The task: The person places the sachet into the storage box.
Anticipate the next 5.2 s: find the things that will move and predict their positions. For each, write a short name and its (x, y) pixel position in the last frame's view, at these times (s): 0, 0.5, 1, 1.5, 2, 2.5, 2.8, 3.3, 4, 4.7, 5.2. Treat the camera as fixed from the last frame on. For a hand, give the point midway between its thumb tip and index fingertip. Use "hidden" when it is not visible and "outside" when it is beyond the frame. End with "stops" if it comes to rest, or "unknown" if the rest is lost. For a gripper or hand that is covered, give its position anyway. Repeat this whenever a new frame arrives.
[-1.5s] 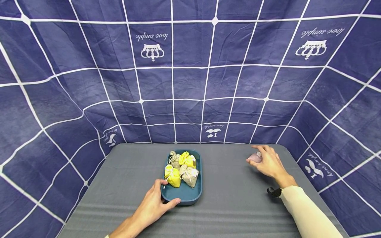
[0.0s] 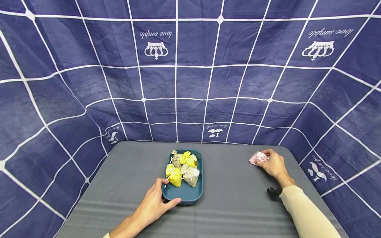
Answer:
pink drawstring sachet: (258, 158) (256, 157) (253, 156) (248, 156) (242, 156) (237, 158) (234, 159) (227, 163) (215, 167) (200, 175) (194, 180)
right hand: (260, 159) (255, 158) (254, 156) (247, 156) (242, 156) (237, 159) (233, 160) (226, 164) (213, 168) (197, 176) (190, 181)

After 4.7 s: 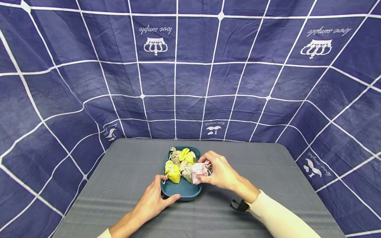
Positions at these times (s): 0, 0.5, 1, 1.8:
pink drawstring sachet: (199, 172) (193, 177) (190, 181) (190, 184)
right hand: (197, 173) (189, 178) (187, 182) (187, 183)

